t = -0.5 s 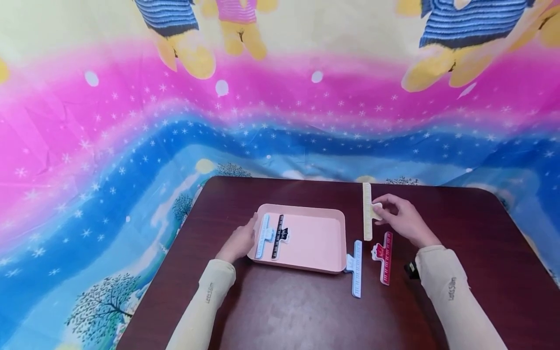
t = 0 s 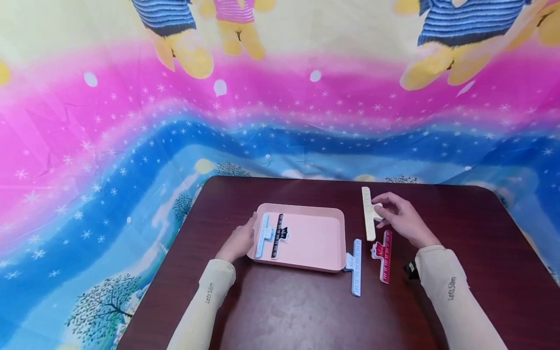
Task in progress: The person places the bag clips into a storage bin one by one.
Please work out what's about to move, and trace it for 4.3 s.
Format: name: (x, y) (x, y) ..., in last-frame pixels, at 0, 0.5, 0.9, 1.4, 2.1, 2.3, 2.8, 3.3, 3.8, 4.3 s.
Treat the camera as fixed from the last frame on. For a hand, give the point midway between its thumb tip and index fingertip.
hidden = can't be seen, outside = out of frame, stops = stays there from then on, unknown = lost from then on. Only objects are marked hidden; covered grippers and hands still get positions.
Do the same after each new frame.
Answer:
cream bag clip: (370, 213) (371, 210) (367, 209) (359, 210) (346, 212) (343, 212) (332, 215) (320, 217) (312, 219) (304, 222)
right hand: (377, 206) (378, 209) (375, 208) (367, 209) (354, 211) (349, 212) (338, 215) (327, 218) (318, 221) (311, 223)

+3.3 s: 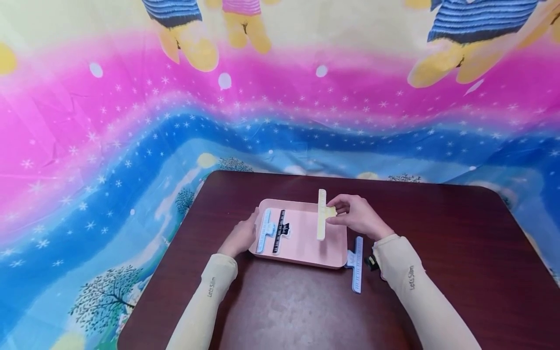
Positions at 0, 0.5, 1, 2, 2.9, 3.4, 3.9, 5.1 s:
cream bag clip: (323, 214) (315, 216) (306, 218) (298, 225) (295, 230) stops
right hand: (330, 215) (321, 218) (314, 220) (305, 227) (303, 230) (304, 231) (305, 222) (378, 244)

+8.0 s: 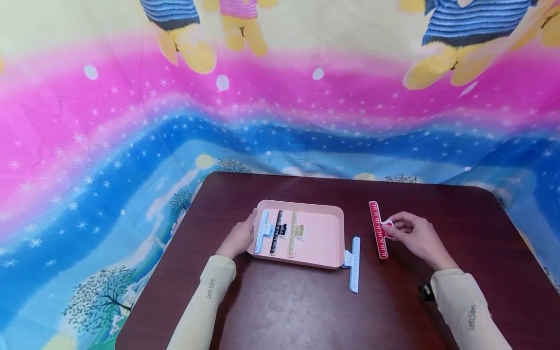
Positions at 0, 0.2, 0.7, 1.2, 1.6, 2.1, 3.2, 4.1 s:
red bag clip: (380, 229) (383, 230) (386, 227) (383, 224) (380, 225) (367, 223) (328, 217) (318, 225)
right hand: (388, 225) (391, 223) (396, 223) (392, 224) (388, 224) (374, 222) (335, 218) (325, 227)

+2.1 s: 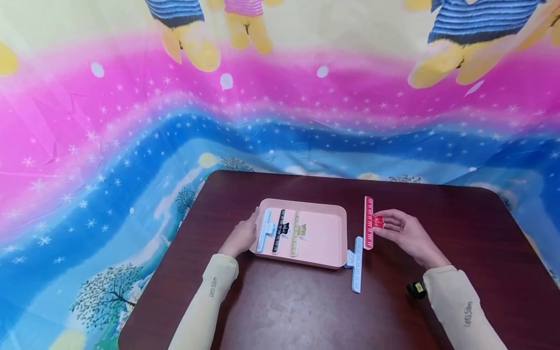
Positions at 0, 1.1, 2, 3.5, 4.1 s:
red bag clip: (370, 223) (331, 216) (321, 225) (319, 238) (319, 238)
right hand: (378, 222) (338, 218) (327, 226) (338, 225) (356, 240)

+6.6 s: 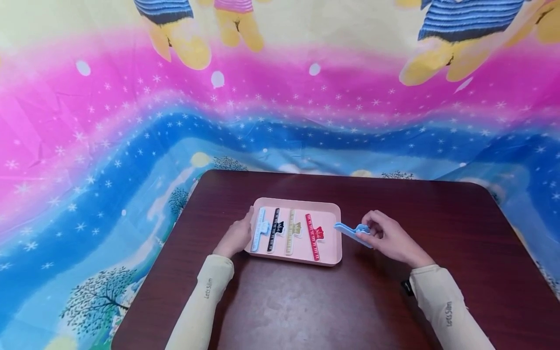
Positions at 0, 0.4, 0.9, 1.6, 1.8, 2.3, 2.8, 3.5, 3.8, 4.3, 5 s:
light blue bag clip: (355, 234) (361, 235) (360, 231) (359, 226) (357, 224) (353, 224) (347, 223) (330, 228) (328, 228) (303, 229) (303, 229)
right hand: (364, 233) (365, 231) (367, 224) (368, 220) (367, 220) (364, 219) (358, 219) (340, 222) (338, 223) (341, 225) (343, 225)

